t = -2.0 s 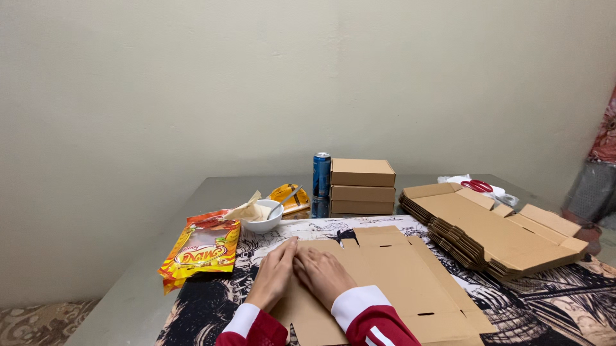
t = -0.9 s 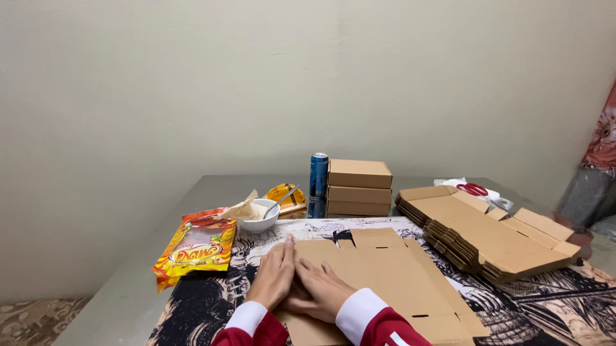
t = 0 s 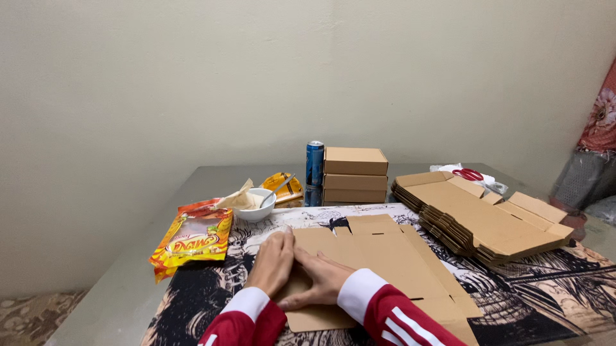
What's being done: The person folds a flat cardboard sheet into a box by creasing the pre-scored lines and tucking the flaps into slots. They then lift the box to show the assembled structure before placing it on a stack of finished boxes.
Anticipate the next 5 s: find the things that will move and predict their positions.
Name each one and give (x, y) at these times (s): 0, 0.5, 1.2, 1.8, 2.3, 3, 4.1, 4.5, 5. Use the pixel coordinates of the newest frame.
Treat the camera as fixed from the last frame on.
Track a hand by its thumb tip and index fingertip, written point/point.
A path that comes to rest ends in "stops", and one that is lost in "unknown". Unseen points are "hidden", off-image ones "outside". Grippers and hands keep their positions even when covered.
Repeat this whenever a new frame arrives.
flat die-cut cardboard box sheet: (351, 270) (354, 271) (343, 271) (342, 270) (342, 271) (339, 264) stops
left hand: (289, 227)/(295, 249) (316, 250)/(300, 240) (335, 255)/(331, 239) (345, 259)/(334, 238) (342, 257)/(333, 238) (362, 265)/(353, 243) (386, 286)/(353, 244) stops
right hand: (282, 306)/(286, 237) (334, 306)/(343, 237) (345, 307)/(339, 243) (351, 292)/(350, 237) (365, 302)/(353, 245) (365, 291)/(357, 242) (421, 295)/(408, 246) (420, 306)/(410, 253) (386, 308)/(373, 255)

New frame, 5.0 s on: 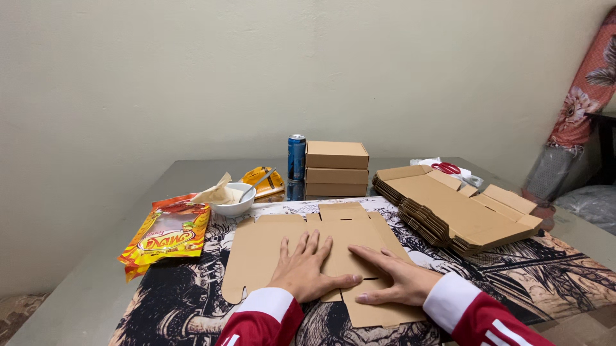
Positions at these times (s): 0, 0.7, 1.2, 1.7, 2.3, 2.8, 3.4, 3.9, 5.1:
flat die-cut cardboard box sheet: (319, 254) (320, 261) (320, 265) (321, 269) (319, 271) (318, 277) (317, 277) (317, 275) (322, 271)
left hand: (358, 278)/(332, 238) (362, 287)/(333, 244) (356, 287)/(335, 250) (358, 288)/(335, 252) (364, 290)/(337, 253) (342, 251)/(337, 232) (342, 247)/(338, 232) (340, 244)/(338, 244) (339, 243)/(338, 238)
right hand: (362, 300)/(351, 248) (388, 279)/(379, 238) (388, 270)/(380, 233) (374, 245)/(368, 230) (359, 233)/(353, 219) (352, 240)/(343, 224) (359, 245)/(354, 228) (382, 241)/(376, 222) (387, 247)/(373, 226)

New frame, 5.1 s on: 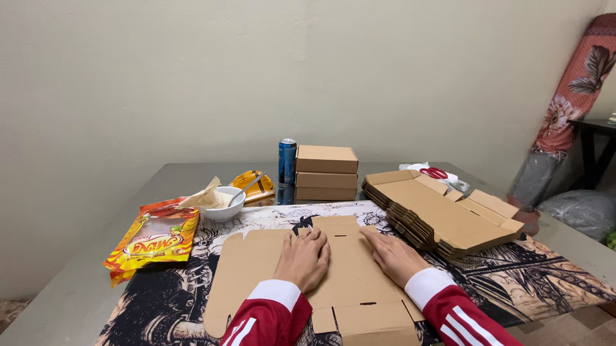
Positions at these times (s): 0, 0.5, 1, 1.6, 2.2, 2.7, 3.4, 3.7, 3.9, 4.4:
left hand: (327, 246)/(326, 241) (328, 246)/(325, 238) (324, 244)/(322, 246) (332, 272)/(319, 243) (332, 272)/(319, 243) (330, 271)/(319, 242) (277, 252)/(273, 232) stops
right hand: (374, 249)/(360, 229) (377, 261)/(364, 244) (402, 294)/(385, 260) (398, 301)/(384, 256) (369, 314)/(354, 261) (333, 307)/(325, 258) (324, 296)/(320, 253) (312, 287)/(312, 246) (296, 270)/(298, 238) (287, 245)/(289, 228)

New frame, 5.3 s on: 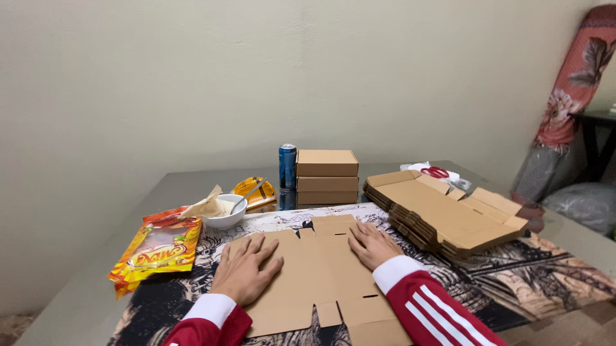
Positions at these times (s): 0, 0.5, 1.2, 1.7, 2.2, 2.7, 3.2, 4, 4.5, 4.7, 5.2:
flat die-cut cardboard box sheet: (315, 271) (317, 272) (318, 273) (318, 272) (317, 272) (314, 271) (319, 247) (346, 180) (312, 212) (309, 200) (313, 210)
left hand: (281, 260)/(277, 240) (283, 259)/(278, 241) (279, 259)/(272, 269) (254, 243)/(257, 245) (238, 274)/(231, 258) (229, 265)/(230, 247) (171, 215)/(200, 207) (264, 248)/(246, 216) (298, 292)/(307, 291) (279, 276)/(279, 262) (293, 288)/(296, 294)
right hand: (352, 240)/(349, 226) (365, 246)/(364, 231) (368, 246)/(364, 229) (374, 243)/(370, 234) (403, 264)/(399, 254) (407, 253)/(394, 241) (439, 232)/(406, 214) (405, 224)/(404, 216) (362, 261)/(361, 252) (368, 258)/(365, 250) (363, 265)/(364, 252)

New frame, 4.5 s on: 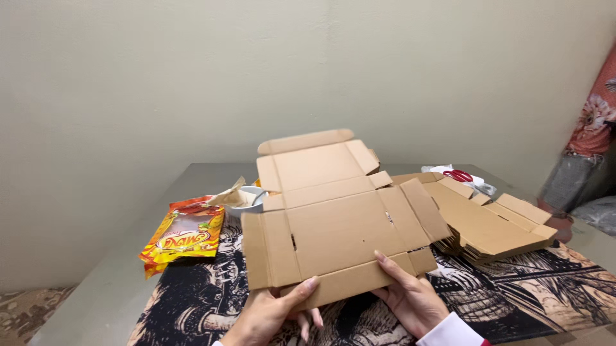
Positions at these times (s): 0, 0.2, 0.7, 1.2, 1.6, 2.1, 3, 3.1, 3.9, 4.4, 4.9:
flat die-cut cardboard box sheet: (332, 207) (329, 195) (333, 205) (347, 206) (347, 206) (339, 203) (337, 202) (336, 201) (326, 198) (311, 189) (321, 198)
left hand: (316, 284)/(323, 285) (298, 267)/(297, 254) (311, 280)/(312, 287) (315, 286)/(315, 291) (314, 285)/(314, 294) (311, 281)/(310, 293) (310, 281)/(310, 296) (310, 281)/(310, 296) (301, 276)/(306, 291) (297, 270)/(303, 269) (297, 279)/(295, 273)
right hand: (380, 259)/(378, 251) (387, 256)/(384, 248) (381, 262)/(383, 250) (372, 267)/(374, 261) (378, 260)/(378, 257) (381, 265)/(375, 248) (370, 268)/(369, 264) (373, 266)/(370, 262) (513, 315)/(521, 298) (436, 237)/(413, 236) (385, 260)/(382, 263)

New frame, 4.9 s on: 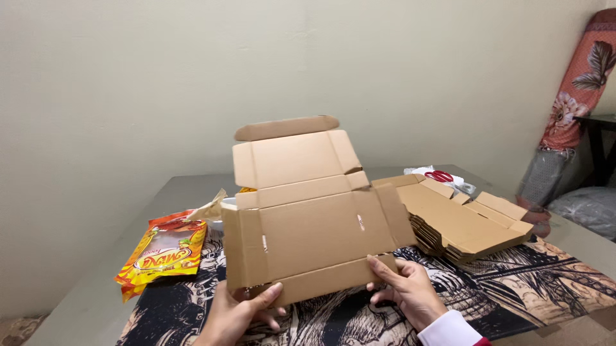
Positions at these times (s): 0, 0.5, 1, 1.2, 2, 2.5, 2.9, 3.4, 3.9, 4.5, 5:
flat die-cut cardboard box sheet: (304, 205) (306, 201) (312, 210) (311, 213) (331, 205) (333, 208) (308, 226) (286, 233) (273, 228) (285, 196) (287, 198)
left hand: (283, 289)/(281, 283) (278, 286)/(271, 283) (288, 292)/(288, 278) (293, 298)/(291, 286) (290, 289)/(289, 285) (300, 301)/(300, 309) (259, 266)/(268, 258) (283, 284)/(283, 278) (295, 279)/(300, 283) (312, 237)/(311, 243) (315, 241)/(319, 245)
right hand: (370, 264)/(369, 267) (369, 267)/(369, 267) (381, 258)/(383, 260) (376, 259)/(374, 266) (364, 270)/(364, 276) (364, 268)/(371, 267) (359, 285)/(362, 275) (364, 266)/(355, 259) (357, 265)/(352, 273) (357, 233)/(356, 230) (355, 239)/(355, 236)

